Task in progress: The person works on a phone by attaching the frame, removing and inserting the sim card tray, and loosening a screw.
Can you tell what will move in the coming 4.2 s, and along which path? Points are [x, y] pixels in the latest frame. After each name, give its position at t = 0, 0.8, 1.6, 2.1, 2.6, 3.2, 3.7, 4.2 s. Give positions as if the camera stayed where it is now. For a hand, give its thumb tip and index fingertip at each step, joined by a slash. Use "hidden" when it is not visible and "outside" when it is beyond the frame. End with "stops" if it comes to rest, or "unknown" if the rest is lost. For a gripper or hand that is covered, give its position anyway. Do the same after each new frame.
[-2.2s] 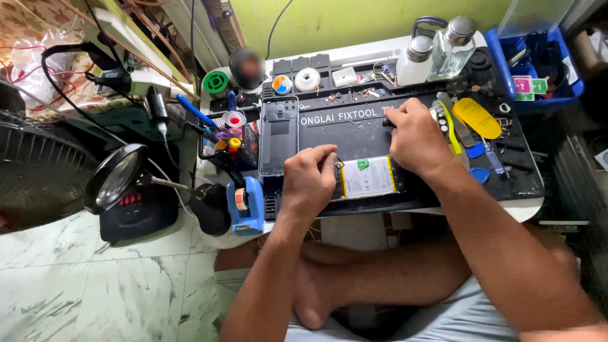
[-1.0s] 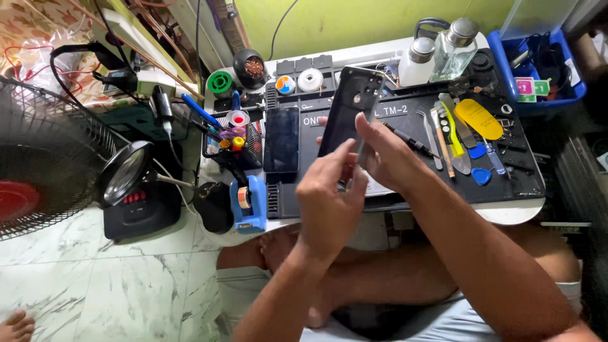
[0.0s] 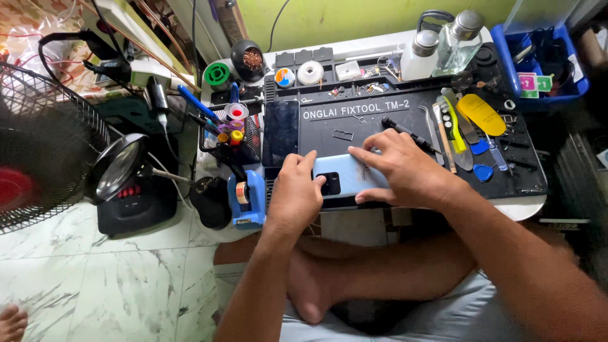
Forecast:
light blue phone back frame: [348, 176] [357, 144] [366, 163] [372, 139] [398, 152] [370, 159] [364, 170] [367, 170]
smartphone: [350, 178] [358, 145] [367, 162] [373, 139] [399, 152] [372, 156] [364, 168] [358, 170]
left hand: [321, 175]/[312, 152] [310, 149]/[316, 142] [345, 155]/[339, 148] [363, 160]/[346, 133] [365, 160]/[368, 149] [367, 159]/[351, 133] [372, 172]/[365, 162] [368, 174]/[362, 158]
right hand: [354, 202]/[354, 153] [400, 137]/[395, 138] [396, 145]/[392, 147] [391, 146]/[392, 136] [399, 157]/[403, 140] [385, 156]/[388, 147] [360, 177]/[365, 159] [371, 178]/[376, 166]

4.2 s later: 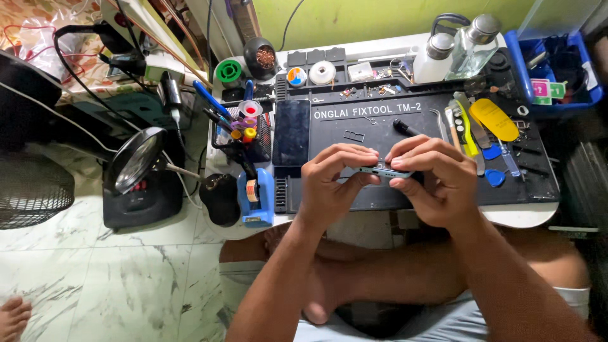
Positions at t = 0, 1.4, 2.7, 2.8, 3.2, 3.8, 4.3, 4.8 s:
light blue phone back frame: [383, 171] [395, 165] hidden hidden hidden [475, 130] [515, 146] [527, 147]
smartphone: [383, 170] [393, 163] [433, 160] [450, 164] [481, 172] [471, 146] [515, 153] [526, 150]
left hand: [384, 175]/[378, 159] [383, 162]/[389, 157] [397, 169]/[422, 156] [411, 170]/[439, 160] [439, 169]/[475, 158] [452, 135]/[445, 123] [508, 146]/[511, 130] [532, 137]/[535, 126]
right hand: [387, 179]/[391, 167] [397, 168]/[392, 155] [430, 185]/[430, 164] [450, 200]/[455, 158] [496, 163]/[481, 162] [478, 153]/[493, 131] [512, 157]/[525, 143] [506, 154]/[527, 150]

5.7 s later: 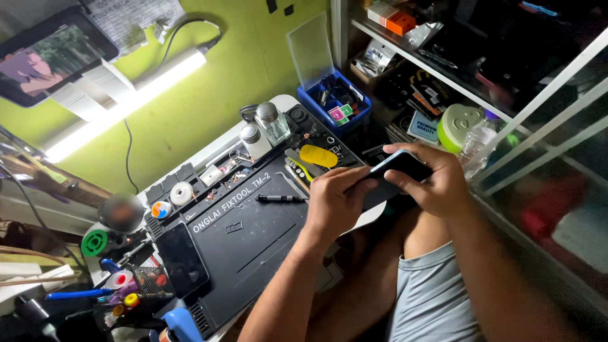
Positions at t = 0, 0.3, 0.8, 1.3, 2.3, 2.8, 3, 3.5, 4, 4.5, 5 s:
light blue phone back frame: [389, 163] [407, 165] [416, 166] [410, 159] hidden hidden hidden hidden hidden hidden hidden
smartphone: [389, 177] [405, 170] [417, 166] [410, 161] [385, 162] [314, 199] [284, 221] [207, 257] [210, 274] [203, 242] [188, 254]
SIM card tray: [234, 227] [234, 227] [234, 227] [234, 227] [234, 227] [234, 227] [234, 227] [233, 212] [240, 210] [263, 194] [253, 220]
left hand: [378, 178]/[373, 168] [391, 175]/[386, 160] [410, 171]/[401, 150] [413, 166]/[407, 156] [373, 145]/[369, 155] [293, 194]/[289, 193] [268, 209]/[268, 210] [189, 249]/[156, 250] [232, 253]/[184, 223] [197, 259]/[116, 284] [184, 251]/[127, 258]
right hand: [386, 174]/[390, 149] [424, 167]/[429, 158] [426, 170]/[435, 155] [424, 157]/[425, 153] [405, 143]/[403, 126] [330, 201]/[323, 148] [304, 236]/[277, 190] [229, 211]/[234, 212] [230, 216]/[228, 213] [254, 206]/[256, 200] [242, 232]/[236, 230]

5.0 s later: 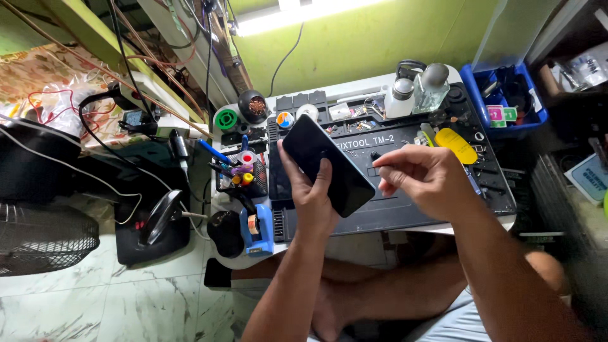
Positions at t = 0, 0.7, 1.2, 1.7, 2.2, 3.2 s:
smartphone: [328, 165] [332, 161] [317, 165] [292, 162] [279, 157] [284, 166]
left hand: [325, 161]/[273, 141] [338, 158]/[277, 127] [321, 157]/[263, 141] [298, 174]/[272, 148] [297, 178]/[289, 156] [367, 172]/[371, 153]
right hand: [382, 173]/[377, 168] [377, 191]/[370, 172] [348, 212]/[358, 175] [305, 183]/[305, 172] [298, 179]/[295, 170] [401, 149]/[404, 133]

